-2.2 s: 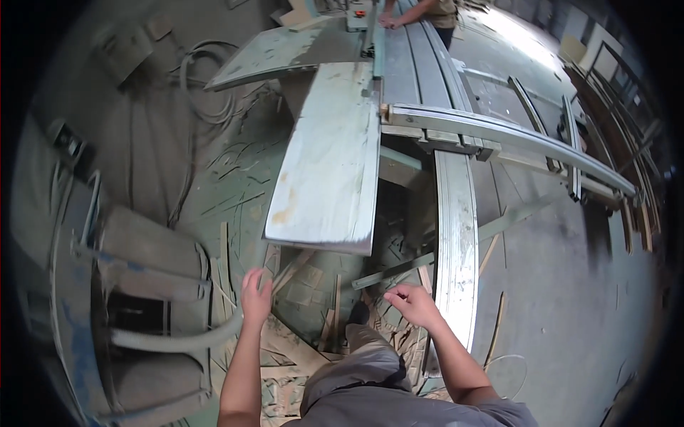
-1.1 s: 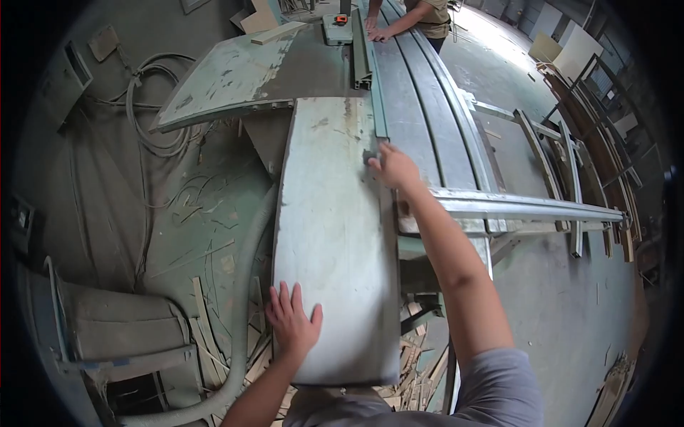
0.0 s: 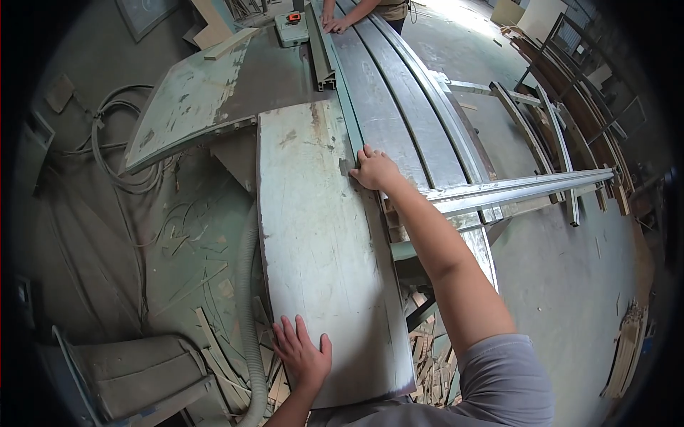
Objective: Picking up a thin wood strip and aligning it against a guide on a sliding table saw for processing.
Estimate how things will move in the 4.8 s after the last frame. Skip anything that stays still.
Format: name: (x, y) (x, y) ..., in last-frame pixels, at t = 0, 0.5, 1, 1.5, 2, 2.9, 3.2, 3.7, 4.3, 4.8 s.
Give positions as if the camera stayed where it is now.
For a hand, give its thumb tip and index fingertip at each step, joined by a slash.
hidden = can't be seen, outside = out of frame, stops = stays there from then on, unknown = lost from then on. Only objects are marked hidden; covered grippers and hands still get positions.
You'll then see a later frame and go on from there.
thin green wood strip: (342, 88) (345, 89) (347, 91) (349, 92) (352, 101) (357, 108) (356, 103) (361, 96) (358, 90) (359, 89)
right hand: (352, 171)/(363, 152) (354, 173)/(363, 152) (360, 183)/(365, 163) (367, 192)/(369, 177) (372, 200)/(374, 194) (382, 198)/(378, 190) stops

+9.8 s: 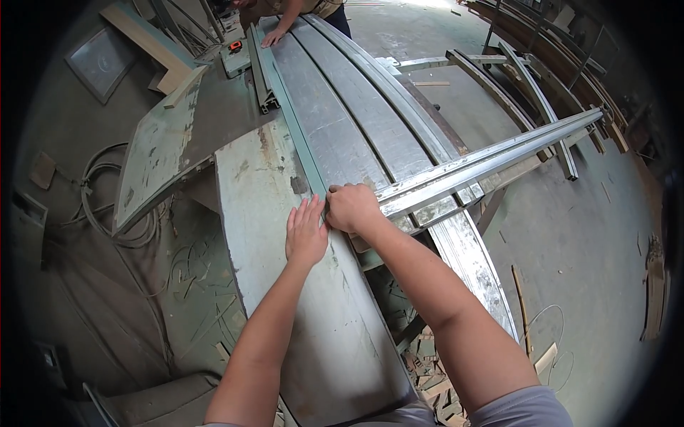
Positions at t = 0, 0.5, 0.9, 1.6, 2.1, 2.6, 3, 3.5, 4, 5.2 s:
right hand: (335, 213)/(338, 205) (335, 212)/(338, 206) (335, 212)/(338, 205) (335, 213)/(338, 205) (336, 211)/(340, 206) (336, 212)/(339, 204) (335, 213)/(340, 207) (339, 218)/(341, 207) (343, 225)/(343, 212) (346, 232)/(346, 219)

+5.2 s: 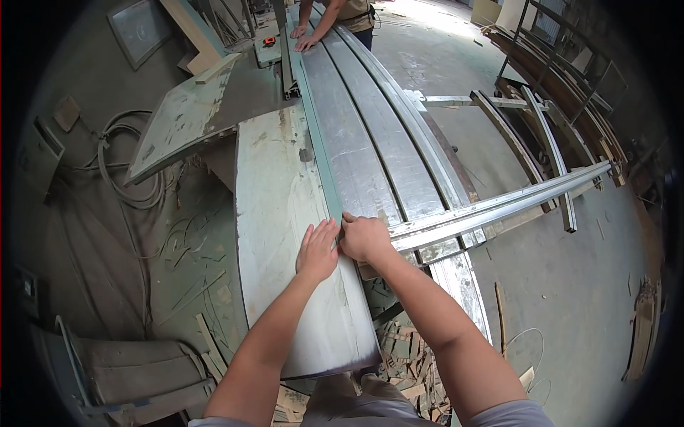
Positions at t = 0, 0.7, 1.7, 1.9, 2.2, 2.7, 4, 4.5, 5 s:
thin green wood strip: (312, 123) (311, 123) (306, 121) (304, 119) (301, 120) (297, 118) (289, 118) (295, 122) (295, 119)
metal sliding saw table with crosscut fence: (366, 130) (362, 128) (358, 123) (357, 122) (353, 120) (349, 118) (341, 114) (346, 115) (346, 109)
right hand: (347, 240)/(349, 227) (347, 245)/(349, 230) (345, 250)/(347, 230) (345, 253)/(348, 232) (348, 254)/(347, 233) (349, 254)/(347, 234) (347, 259)/(347, 238) (348, 260)/(347, 239) (346, 256)/(348, 243)

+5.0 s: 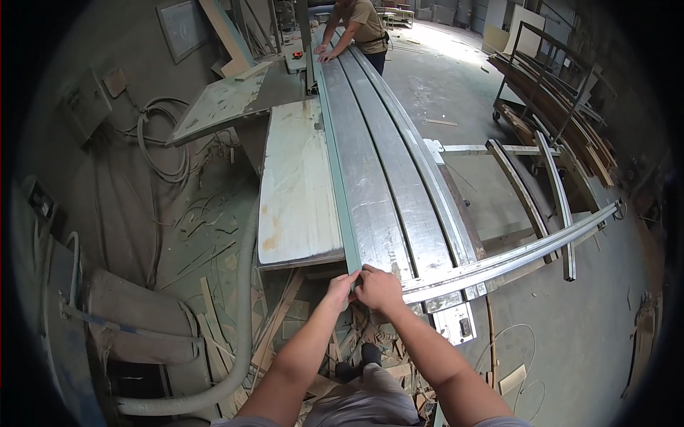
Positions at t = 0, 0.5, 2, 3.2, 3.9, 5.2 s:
metal sliding saw table with crosscut fence: (383, 157) (384, 167) (377, 157) (378, 150) (379, 148) (375, 135)
left hand: (358, 270)/(360, 274) (357, 279)/(359, 280) (364, 285)/(366, 286) (359, 291)/(362, 288) (359, 293)/(361, 290) (366, 285)/(369, 286)
right hand: (361, 287)/(365, 275) (361, 285)/(365, 280) (368, 279)/(373, 282) (368, 277)/(372, 283) (370, 279)/(373, 285) (374, 272)/(377, 280)

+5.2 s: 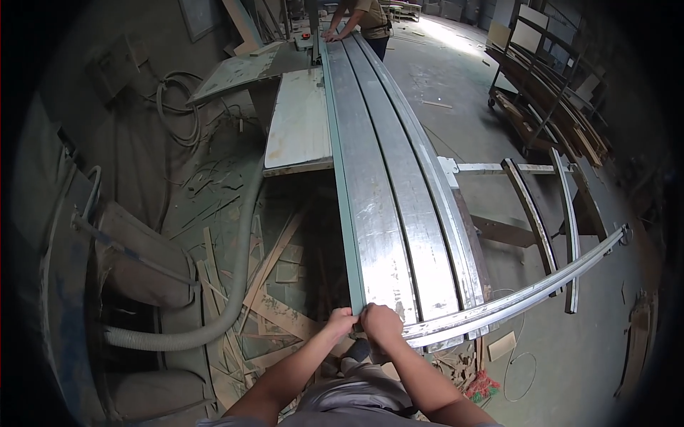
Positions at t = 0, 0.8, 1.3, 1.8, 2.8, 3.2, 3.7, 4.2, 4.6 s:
thin green wood strip: (339, 165) (335, 176) stops
metal sliding saw table with crosscut fence: (389, 168) (388, 179) (386, 180) (385, 183) (391, 185) stops
left hand: (361, 316)/(364, 317) (364, 328)/(366, 328) (364, 331)/(367, 330) stops
right hand: (369, 312)/(371, 317) (369, 325)/(373, 328) (370, 329)/(373, 332) (370, 332)/(374, 334) (371, 336)/(371, 337) stops

